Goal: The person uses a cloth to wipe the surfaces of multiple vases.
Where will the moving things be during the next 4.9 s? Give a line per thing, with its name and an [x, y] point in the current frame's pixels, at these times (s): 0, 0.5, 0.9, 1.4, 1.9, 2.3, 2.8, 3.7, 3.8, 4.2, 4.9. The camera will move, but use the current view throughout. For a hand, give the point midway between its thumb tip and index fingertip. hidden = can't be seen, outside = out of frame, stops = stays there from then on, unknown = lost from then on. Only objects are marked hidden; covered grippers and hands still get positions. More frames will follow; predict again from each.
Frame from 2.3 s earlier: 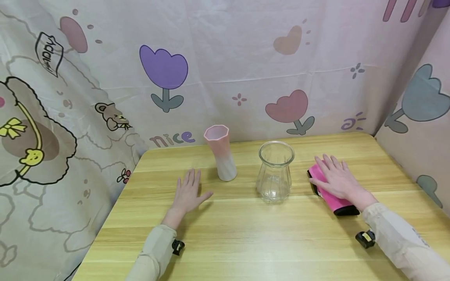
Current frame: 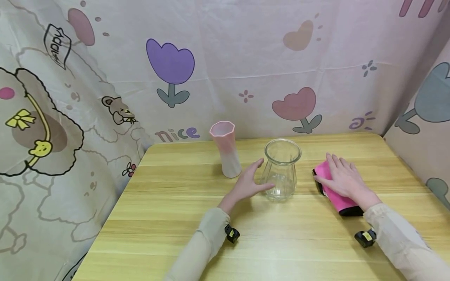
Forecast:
pink cloth with black trim: [337, 191] [336, 190] [333, 187] [334, 185] [335, 184] [329, 186] [317, 180] [305, 179] [305, 179] [307, 177] [306, 187]
right hand: [320, 165] [323, 162] [319, 171] [316, 177] [313, 177] [308, 170] [301, 164] [295, 166] [295, 167] [298, 167] [292, 177]

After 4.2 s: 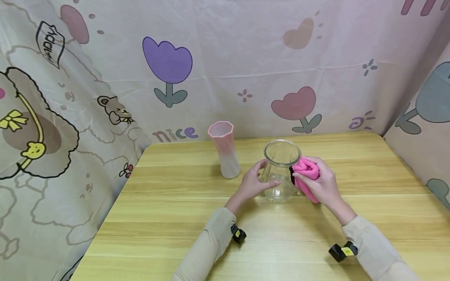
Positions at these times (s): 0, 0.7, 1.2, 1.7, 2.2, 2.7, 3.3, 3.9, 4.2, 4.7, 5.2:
pink cloth with black trim: [307, 178] [306, 188] [316, 195] [321, 198] [305, 184] [303, 183] [303, 189] [315, 196] [320, 199] [309, 193] [309, 180]
right hand: [298, 169] [292, 179] [292, 191] [293, 194] [294, 174] [294, 173] [291, 178] [291, 188] [292, 194] [291, 180] [297, 168]

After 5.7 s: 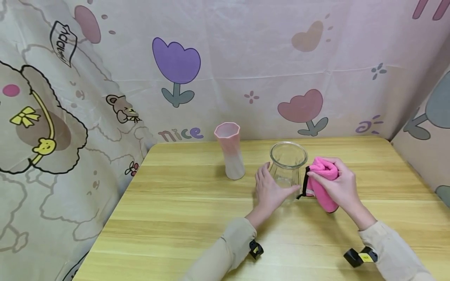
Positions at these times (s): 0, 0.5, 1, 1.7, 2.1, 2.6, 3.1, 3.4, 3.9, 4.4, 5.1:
pink cloth with black trim: [322, 183] [322, 183] [320, 188] [316, 191] [314, 181] [309, 190] [317, 200] [324, 204] [319, 201] [313, 188] [314, 184]
left hand: [281, 175] [279, 176] [272, 174] [269, 176] [269, 180] [268, 180] unknown
right hand: [312, 168] [311, 170] [309, 173] [304, 177] [305, 168] [295, 177] [295, 190] [295, 198] [294, 190] [297, 174] [300, 169]

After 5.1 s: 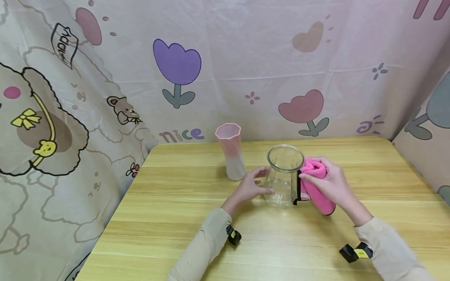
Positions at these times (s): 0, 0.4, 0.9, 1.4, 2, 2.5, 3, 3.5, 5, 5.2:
pink cloth with black trim: [316, 184] [313, 192] [321, 203] [325, 204] [315, 189] [318, 184] [316, 199] [325, 205] [325, 191] [325, 191]
right hand: [301, 170] [296, 178] [295, 193] [295, 196] [298, 173] [303, 168] [296, 186] [296, 197] [309, 175] [309, 175]

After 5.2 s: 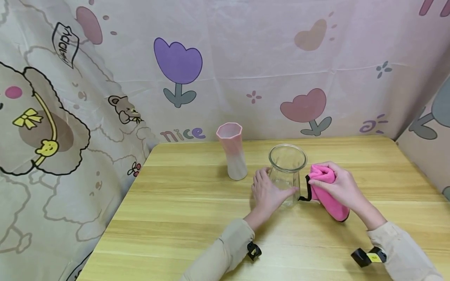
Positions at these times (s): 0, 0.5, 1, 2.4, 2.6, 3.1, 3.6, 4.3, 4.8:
pink cloth with black trim: [327, 191] [329, 193] [329, 195] [314, 200] [319, 204] [320, 204] [312, 190] [315, 182] [310, 192]
left hand: [280, 179] [274, 178] [267, 179] stops
right hand: [311, 176] [312, 176] [311, 179] [293, 188] [292, 195] [292, 194] [294, 176] [302, 166] [294, 177]

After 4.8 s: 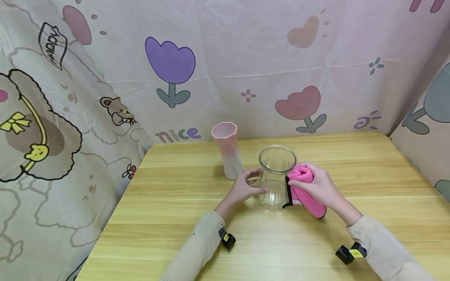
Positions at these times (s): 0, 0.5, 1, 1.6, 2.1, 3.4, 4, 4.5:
pink cloth with black trim: [306, 190] [314, 201] [321, 204] [313, 199] [309, 187] [317, 189] [318, 191] [313, 192]
right hand: [290, 176] [288, 191] [289, 198] [288, 187] [291, 172] [304, 173] [303, 174] [299, 175]

